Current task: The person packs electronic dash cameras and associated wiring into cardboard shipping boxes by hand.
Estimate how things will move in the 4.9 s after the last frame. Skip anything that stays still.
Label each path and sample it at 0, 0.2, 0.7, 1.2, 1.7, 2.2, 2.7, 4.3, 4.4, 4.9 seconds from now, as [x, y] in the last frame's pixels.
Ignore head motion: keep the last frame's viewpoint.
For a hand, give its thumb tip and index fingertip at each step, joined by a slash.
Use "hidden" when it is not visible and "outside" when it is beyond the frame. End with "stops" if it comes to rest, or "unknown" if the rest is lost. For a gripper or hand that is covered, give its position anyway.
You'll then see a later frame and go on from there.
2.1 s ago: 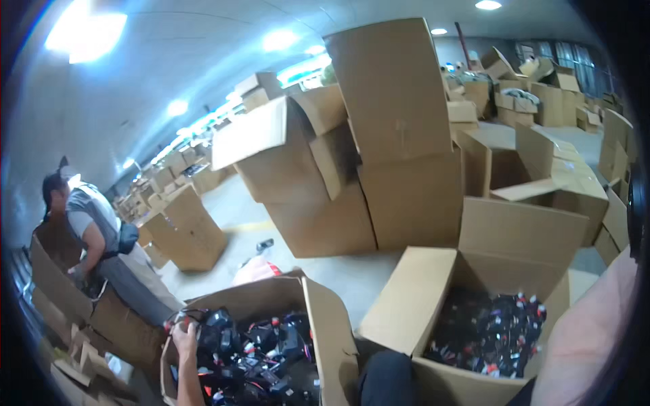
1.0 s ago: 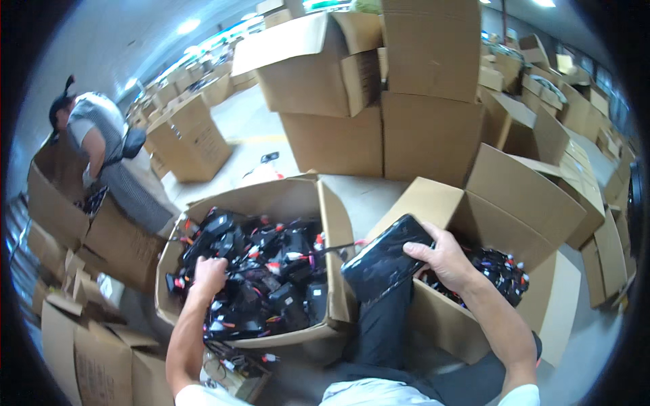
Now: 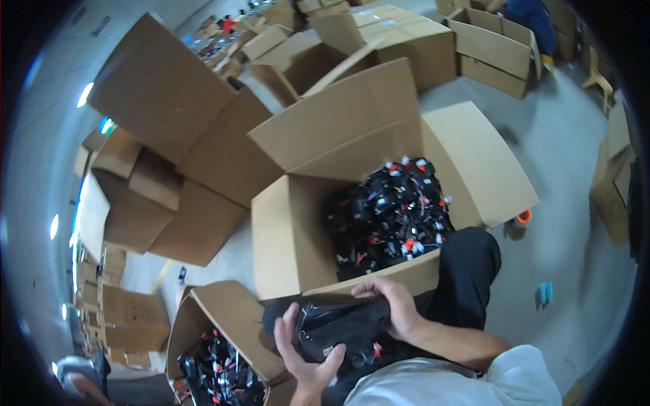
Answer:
black dash camera with cable: [335, 308] [353, 310] hidden hidden hidden hidden hidden hidden hidden hidden
black dash camera with cable: [343, 331] [359, 333] [347, 203] [339, 230] hidden hidden hidden hidden hidden hidden
black dash camera with cable: hidden hidden hidden hidden [199, 380] [199, 380] [193, 372] [216, 343] [223, 328] [262, 302]
left hand: [342, 344]/[286, 317] [317, 335]/[323, 317] [336, 287]/[349, 278] [278, 206]/[272, 184] [276, 210]/[265, 198] [180, 334]/[168, 335] [184, 380]/[177, 375] [173, 376]/[168, 366] [202, 384]/[185, 368] [190, 377]/[183, 370]
right hand: [378, 282]/[355, 293] [383, 306]/[371, 311] [361, 223]/[355, 207] [338, 234]/[338, 238] [334, 262]/[339, 257] [392, 215]/[399, 210] [386, 231]/[390, 224] [177, 370]/[180, 358] [185, 357]/[187, 347] [245, 324]/[245, 310]

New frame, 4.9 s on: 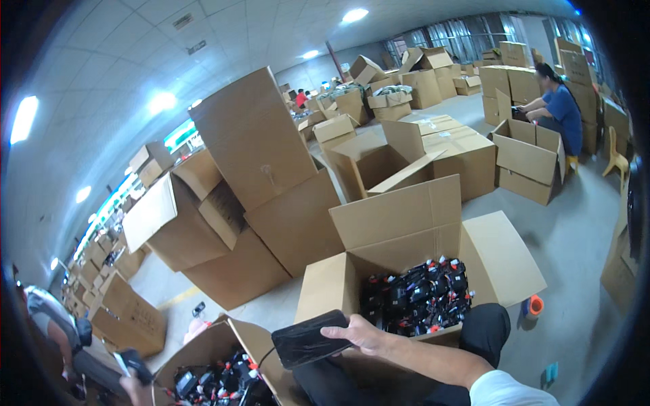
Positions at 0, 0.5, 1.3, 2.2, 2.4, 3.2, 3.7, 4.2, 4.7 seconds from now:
black dash camera with cable: [311, 339] [345, 264] [400, 339] hidden hidden hidden hidden hidden hidden
black dash camera with cable: [134, 367] [220, 262] [404, 320] [393, 302] [390, 201] hidden hidden hidden hidden
left hand: [199, 387]/[193, 379] [227, 273]/[223, 264] [406, 349]/[392, 320] [359, 290]/[362, 279] [402, 291]/[402, 287] [375, 282]/[372, 280] [192, 336]/[189, 330] [191, 380]/[183, 376] [191, 378]/[183, 375]
right hand: [324, 332]/[318, 327] [387, 259]/[385, 250] [434, 287]/[419, 297] [402, 301]/[407, 280] [412, 200]/[410, 197] [369, 325]/[362, 316] [446, 269]/[451, 271] [379, 303]/[381, 298] [302, 350]/[300, 346]

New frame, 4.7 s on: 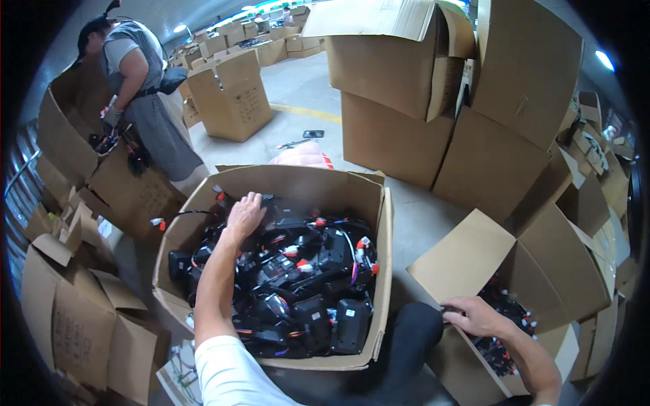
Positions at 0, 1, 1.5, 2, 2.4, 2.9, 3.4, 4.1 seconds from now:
black dash camera with cable: [260, 208] [600, 289] [609, 295] [502, 353] [499, 347] [487, 346] hidden hidden
black dash camera with cable: hidden hidden hidden hidden hidden hidden [202, 258] [512, 295]
left hand: [267, 210]/[261, 199] [586, 250]/[577, 233] [558, 370]/[554, 367] [497, 351]/[496, 348] [469, 339]/[470, 333] [508, 345]/[516, 321] [211, 267]/[203, 255] [260, 343]/[259, 319]
right hand: [450, 318]/[447, 307] [604, 307]/[601, 276] [622, 309]/[614, 298] [504, 356]/[499, 357] [499, 352]/[493, 351] [485, 353]/[489, 350] [510, 333]/[512, 324] [523, 293]/[506, 286]

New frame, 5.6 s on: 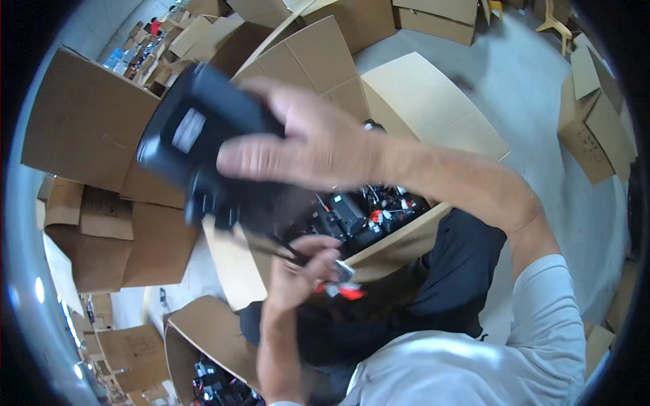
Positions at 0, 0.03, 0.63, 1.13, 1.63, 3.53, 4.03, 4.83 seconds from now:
black dash camera with cable: [223, 147] [236, 119] [354, 197] [356, 191] hidden hidden hidden hidden
black dash camera with cable: hidden hidden hidden outside outside [179, 350] [246, 63] [388, 174]
left hand: [324, 255]/[320, 237] [308, 244]/[306, 230] [288, 214]/[286, 204] [225, 273]/[216, 266] [227, 394]/[213, 396] [191, 312]/[178, 278] [288, 200]/[287, 187] [304, 221]/[297, 202]
right hand: [233, 173]/[225, 121] [245, 144]/[242, 101] [359, 184]/[362, 186] [365, 187]/[366, 181] [286, 237]/[284, 228] [251, 296]/[187, 271] [268, 97]/[263, 56] [391, 180]/[401, 160]

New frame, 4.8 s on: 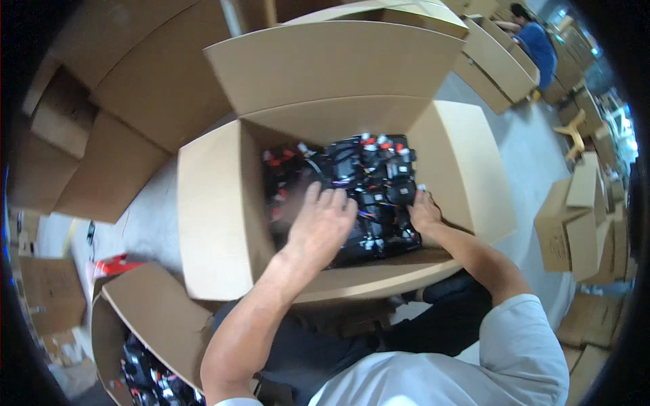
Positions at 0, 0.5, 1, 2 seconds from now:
black dash camera with cable: [132, 395] [132, 395] [130, 396] outside
left hand: [343, 230]/[346, 205] [285, 237]/[272, 223] [130, 375]/[125, 373] [131, 380]/[137, 381]
right hand: [406, 208]/[421, 193] [412, 226]/[406, 190] [325, 246]/[312, 221] outside/[175, 373]

